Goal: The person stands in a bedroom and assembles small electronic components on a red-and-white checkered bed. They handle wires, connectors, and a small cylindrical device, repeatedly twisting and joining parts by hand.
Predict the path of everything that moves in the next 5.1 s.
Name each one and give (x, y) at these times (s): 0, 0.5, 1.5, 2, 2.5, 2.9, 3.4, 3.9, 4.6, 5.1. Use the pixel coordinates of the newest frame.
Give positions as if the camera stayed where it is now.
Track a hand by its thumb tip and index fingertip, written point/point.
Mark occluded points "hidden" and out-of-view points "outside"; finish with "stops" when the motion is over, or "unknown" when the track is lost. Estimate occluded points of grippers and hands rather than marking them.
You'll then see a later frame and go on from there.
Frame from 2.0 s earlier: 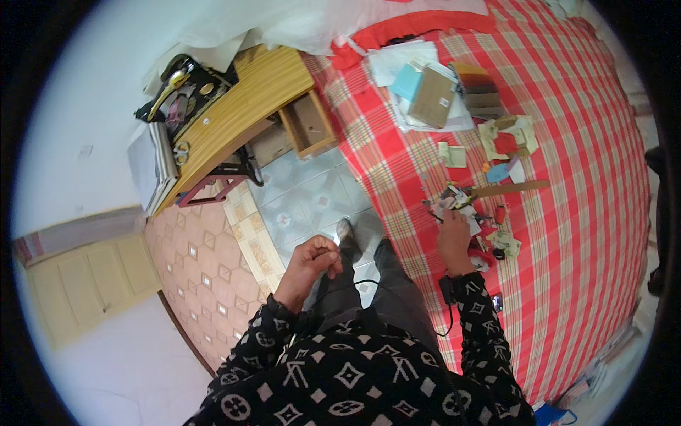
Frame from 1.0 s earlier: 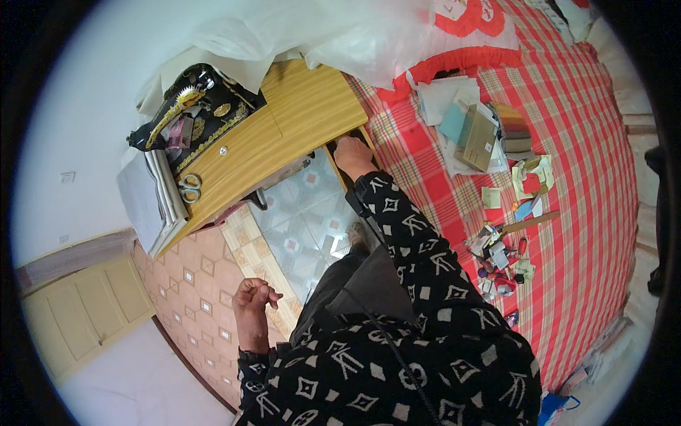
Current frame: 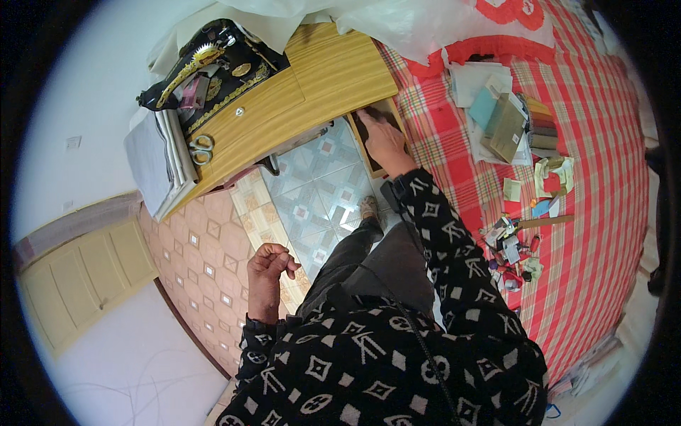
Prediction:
thin metal needle: hidden hidden (313, 293) (326, 316) (301, 357) (303, 381) (291, 396) (325, 418) hidden hidden
left hand: (286, 253)/(285, 253) (282, 261)/(282, 261) (317, 290)/(319, 294) (330, 320)/(334, 322) (305, 361)/(302, 355) (305, 381)/(304, 380) (293, 398)/(293, 397) (327, 419)/(328, 419) outside outside
right hand: (373, 135)/(362, 109) (382, 149)/(381, 142) (319, 290)/(307, 291) (322, 307)/(318, 314) (301, 357)/(298, 355) (301, 382)/(300, 380) (288, 396)/(288, 395) (319, 417)/(323, 416) outside outside

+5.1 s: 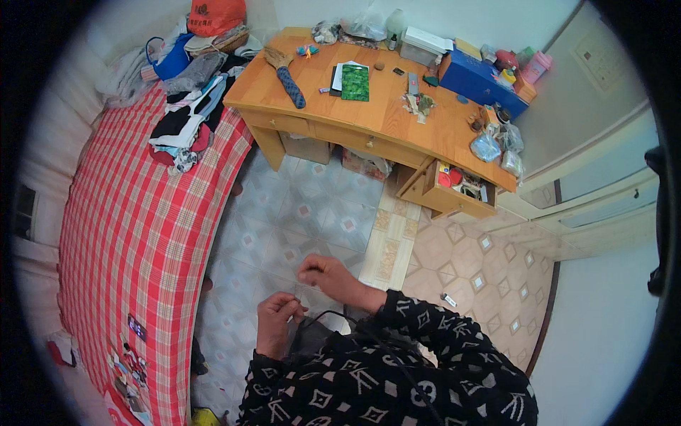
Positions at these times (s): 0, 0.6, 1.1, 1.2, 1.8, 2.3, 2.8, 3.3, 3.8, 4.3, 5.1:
small white and green paper packet: (422, 106) (422, 106) (430, 110) (434, 114) (377, 106) (266, 171) (199, 323) (186, 363) (149, 348) (123, 328) (117, 347)
thin metal needle: hidden (262, 258) (293, 195) (295, 188) hidden hidden hidden hidden hidden hidden hidden
left hand: (295, 300)/(297, 303) (258, 257)/(260, 258) (292, 196)/(293, 198) (294, 189)/(295, 191) (317, 152)/(317, 154) (271, 193)/(272, 192) (216, 315)/(216, 313) (203, 354)/(194, 355) (165, 350)/(165, 349) (140, 334)/(141, 333) (133, 348)/(131, 347)
right hand: (302, 277)/(303, 276) (401, 130)/(405, 117) (430, 121)/(430, 116) (436, 123)/(436, 117) (384, 112)/(380, 112) (276, 169)/(267, 168) (204, 306)/(200, 301) (192, 340)/(190, 339) (161, 335)/(160, 336) (133, 319)/(132, 323) (129, 335)/(129, 336)

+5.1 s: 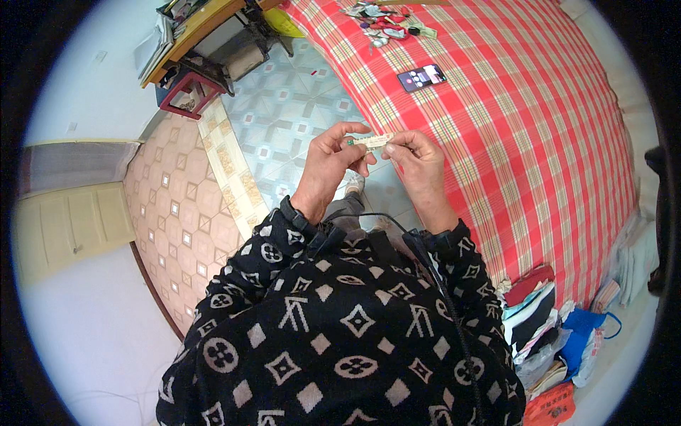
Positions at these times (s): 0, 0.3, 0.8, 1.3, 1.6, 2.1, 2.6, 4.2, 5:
small white and green paper packet: (371, 142) (361, 135) (349, 129) (339, 133) (334, 134) (339, 137) (339, 135) (356, 141) (356, 145)
left hand: (363, 145)/(369, 136) (346, 148)/(351, 139) (339, 137)/(338, 137) (331, 136)/(328, 126) (328, 138)/(327, 129) (332, 147)/(332, 139) (331, 143)/(327, 141) (349, 141)/(349, 138) (349, 150)/(350, 147)
right hand: (389, 147)/(389, 142) (377, 135)/(379, 132) (362, 134)/(366, 130) (356, 137)/(360, 127) (347, 143)/(346, 132) (355, 141)/(355, 136) (351, 143)/(354, 140) (370, 146)/(370, 138) (366, 150)/(366, 144)

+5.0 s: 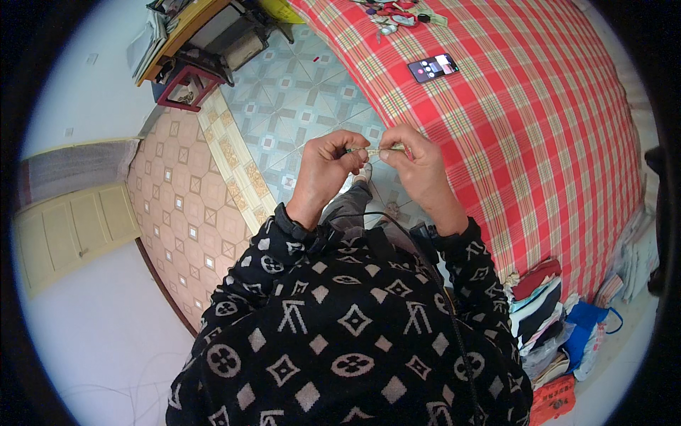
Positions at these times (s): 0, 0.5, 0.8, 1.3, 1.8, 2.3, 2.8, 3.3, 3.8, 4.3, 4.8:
small white and green paper packet: (372, 149) (362, 153) (365, 151) (368, 144) (367, 154) (364, 157) (360, 160) (348, 140) (340, 143) (347, 139) (348, 134)
left hand: (365, 154)/(366, 150) (365, 157)/(364, 153) (359, 151)/(359, 151) (357, 147)/(359, 147) (358, 159)/(365, 153) (356, 160)/(363, 155) (354, 160)/(357, 162) (348, 146)/(351, 132) (358, 146)/(357, 142) (365, 148)/(363, 142) (362, 147)/(358, 145)
right hand: (383, 154)/(384, 148) (380, 153)/(378, 147) (383, 152)/(381, 146) (383, 151)/(381, 140) (383, 150)/(378, 154) (377, 153)/(374, 153) (371, 162)/(370, 159) (379, 145)/(381, 141) (370, 151)/(371, 146) (378, 152)/(377, 142) (369, 156)/(371, 149)

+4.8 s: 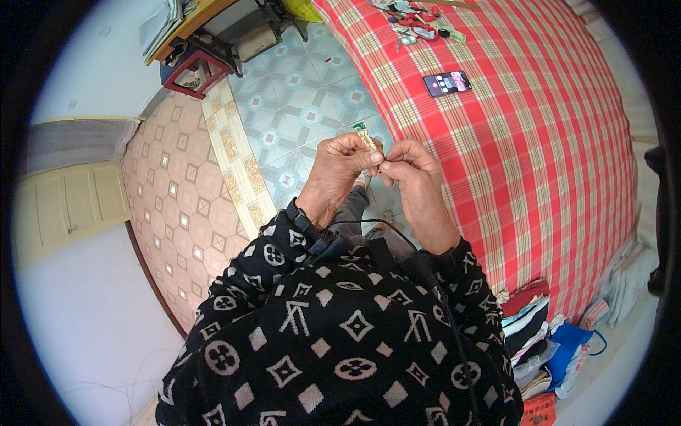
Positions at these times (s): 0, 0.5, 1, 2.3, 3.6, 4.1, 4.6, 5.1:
small white and green paper packet: (367, 140) (358, 137) (357, 135) (368, 144) (366, 149) (371, 153) (385, 151) (383, 140)
left hand: (379, 155)/(376, 152) (370, 153)/(368, 152) (370, 149)/(366, 150) (371, 163)/(370, 160) (372, 165)/(369, 165) (377, 168)/(375, 166) (383, 171)/(389, 161) (389, 160)/(386, 162)
right hand: (385, 164)/(388, 157) (375, 164)/(377, 158) (377, 161)/(382, 151) (374, 171)/(378, 179) (369, 176)/(378, 174) (373, 179)/(377, 182) (384, 175)/(378, 180) (390, 167)/(382, 170)

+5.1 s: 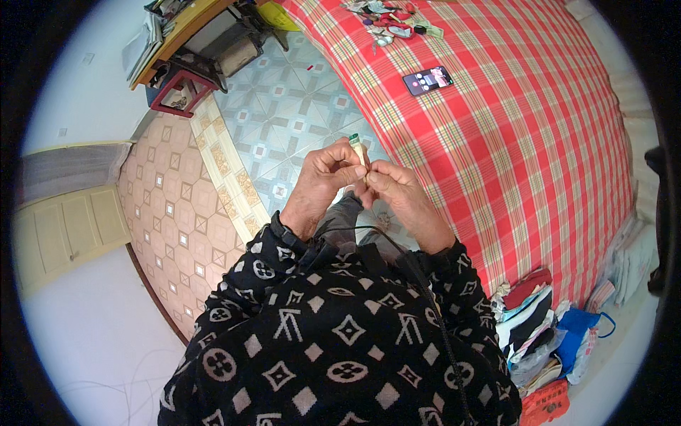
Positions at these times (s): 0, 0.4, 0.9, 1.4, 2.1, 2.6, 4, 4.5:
small white and green paper packet: (360, 150) (385, 157) (381, 161) (375, 166) (369, 164) (372, 139) (348, 118) (348, 133)
left hand: (366, 170)/(364, 172) (372, 176)/(369, 178) (370, 175)/(370, 172) (366, 178)/(370, 169) (356, 176)/(364, 167) (359, 152)/(369, 137) (340, 129)/(341, 133) (340, 143)/(341, 145)
right hand: (369, 176)/(362, 180) (378, 164)/(379, 155) (383, 162)/(381, 150) (384, 165)/(385, 154) (383, 159)/(380, 153) (381, 137)/(385, 132) (355, 117)/(347, 113) (356, 131)/(347, 127)

